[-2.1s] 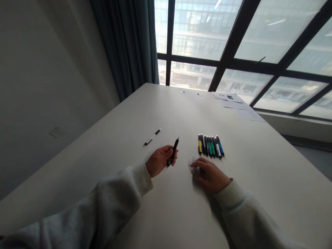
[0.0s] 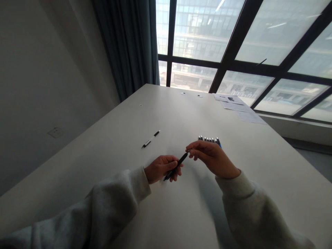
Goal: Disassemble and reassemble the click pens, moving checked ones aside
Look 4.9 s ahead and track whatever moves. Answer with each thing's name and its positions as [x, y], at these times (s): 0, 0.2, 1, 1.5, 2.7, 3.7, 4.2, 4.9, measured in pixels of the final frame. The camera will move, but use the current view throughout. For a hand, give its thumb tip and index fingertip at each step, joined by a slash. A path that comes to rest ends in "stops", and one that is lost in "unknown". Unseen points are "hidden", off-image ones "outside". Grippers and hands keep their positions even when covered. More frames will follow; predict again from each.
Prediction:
black click pen: [176, 167] [176, 167] [176, 169] [177, 167] [177, 167] [180, 144] [182, 144] [179, 145]
left hand: [179, 162]/[181, 166] [179, 162]/[181, 167] [180, 166]/[183, 169] [180, 165]/[181, 168] [180, 166]/[182, 168] [178, 141]/[183, 150] [179, 143]/[185, 150] [178, 141]/[183, 146]
right hand: [190, 152]/[186, 150] [189, 153]/[186, 150] [186, 160]/[192, 164] [188, 161]/[188, 157] [185, 161]/[188, 163] [175, 176]/[170, 169] [180, 174]/[170, 173] [174, 178]/[168, 174]

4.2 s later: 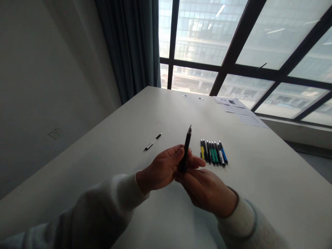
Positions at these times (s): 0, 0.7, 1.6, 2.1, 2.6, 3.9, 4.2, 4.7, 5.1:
black click pen: [186, 149] [184, 150] [179, 155] [195, 153] [198, 152] [200, 151] stops
left hand: [183, 149]/[190, 155] [182, 146]/[188, 150] [178, 150]/[180, 150] [178, 153]/[176, 150] [180, 154]/[176, 153] [181, 155]/[177, 154] stops
right hand: [185, 180]/[174, 179] [179, 184]/[173, 180] [184, 172]/[185, 178] [197, 164]/[197, 167] [199, 165]/[200, 168] [200, 162]/[201, 166] [200, 163]/[201, 166] [199, 163]/[201, 165] [196, 164]/[196, 161]

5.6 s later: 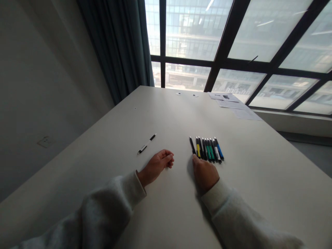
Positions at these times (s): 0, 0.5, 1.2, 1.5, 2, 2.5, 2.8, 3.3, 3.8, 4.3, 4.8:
white click pen with black grip: [147, 144] [147, 144] [147, 144] [147, 144] [148, 143] [150, 144] [162, 152] [173, 155] [189, 141] [195, 146] [194, 145]
left hand: [176, 155]/[173, 157] [176, 155]/[173, 157] [176, 156]/[173, 157] [175, 156]/[173, 157] [154, 144]/[152, 140] [153, 145]/[152, 146] [162, 153]/[164, 153] [170, 155]/[169, 152] [161, 140]/[164, 133] [161, 141]/[162, 137] [158, 138]/[160, 137]
right hand: [195, 162]/[193, 155] [194, 158]/[196, 155] [195, 156]/[198, 158] [195, 156]/[198, 157] [189, 160]/[192, 164] [184, 167]/[187, 172] [183, 168]/[183, 165] [190, 159]/[187, 157] [222, 150]/[221, 145] [237, 153]/[242, 146] [236, 152]/[235, 148]

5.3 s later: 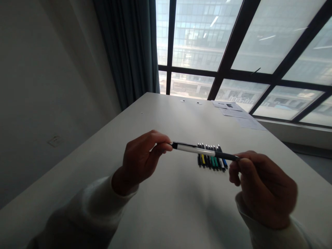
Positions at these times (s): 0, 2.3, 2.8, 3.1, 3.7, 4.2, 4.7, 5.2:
white click pen with black grip: [203, 151] [205, 159] [205, 160] [204, 157] [192, 163] [191, 165] [191, 164] [190, 167]
left hand: [170, 146]/[171, 146] [170, 152]/[167, 163] [170, 151]/[162, 164] [169, 148]/[169, 160] [195, 167]/[190, 164] [195, 169]/[188, 168] [192, 167]/[184, 170] [197, 178]/[194, 160]

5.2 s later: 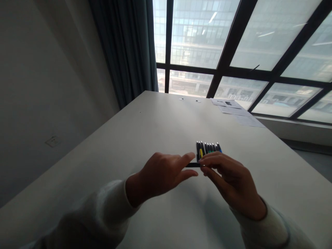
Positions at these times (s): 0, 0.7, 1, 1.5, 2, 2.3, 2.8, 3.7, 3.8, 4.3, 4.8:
white click pen with black grip: [188, 165] [193, 165] [193, 166] [187, 168] [185, 168] stops
silver pen tip cone: hidden hidden hidden [201, 164] [197, 171] [195, 174] [192, 179] stops
small pen spring: hidden hidden hidden hidden hidden hidden hidden [199, 166] [204, 166] [198, 179] [198, 179]
left hand: [196, 175]/[192, 158] [192, 169]/[196, 164] [196, 173]/[194, 165] [192, 170]/[192, 166] [190, 166]/[187, 167] [190, 166]/[186, 168] [190, 167]/[187, 168] [193, 170]/[186, 171] [192, 168]/[185, 171] stops
right hand: [205, 170]/[202, 167] [203, 169]/[201, 159] [203, 169]/[199, 166] [204, 168]/[200, 166] [199, 170]/[196, 172] [195, 178]/[192, 182] [195, 181]/[191, 174] [203, 166]/[202, 168] [207, 164]/[206, 166] [198, 178]/[201, 183] [199, 181]/[198, 179]

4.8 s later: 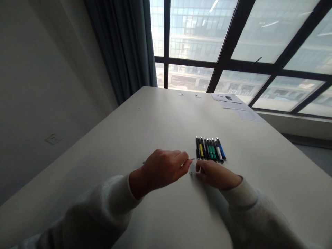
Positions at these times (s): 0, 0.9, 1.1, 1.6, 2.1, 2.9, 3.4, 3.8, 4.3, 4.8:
white click pen with black grip: [182, 165] [182, 165] [183, 166] [182, 165] [184, 166] [179, 159] [165, 155] hidden hidden hidden
thin ink refill: [193, 159] [193, 160] [193, 160] [193, 160] [194, 161] [217, 148] [183, 188] [183, 189] [167, 174] [170, 179]
left hand: [190, 161]/[182, 164] [190, 163]/[183, 165] [190, 163]/[183, 165] [190, 163]/[182, 165] [190, 164]/[182, 167] [190, 159]/[183, 159] [170, 132]/[174, 139] [180, 139]/[183, 144] [182, 143]/[184, 146] [182, 141]/[183, 142]
right hand: [198, 175]/[197, 173] [198, 175]/[195, 177] [198, 173]/[195, 176] [197, 173]/[195, 174] [195, 160]/[193, 155] [233, 144]/[231, 143] [183, 176]/[184, 179] [182, 176]/[183, 178] [179, 179]/[174, 174] [176, 184]/[173, 185]

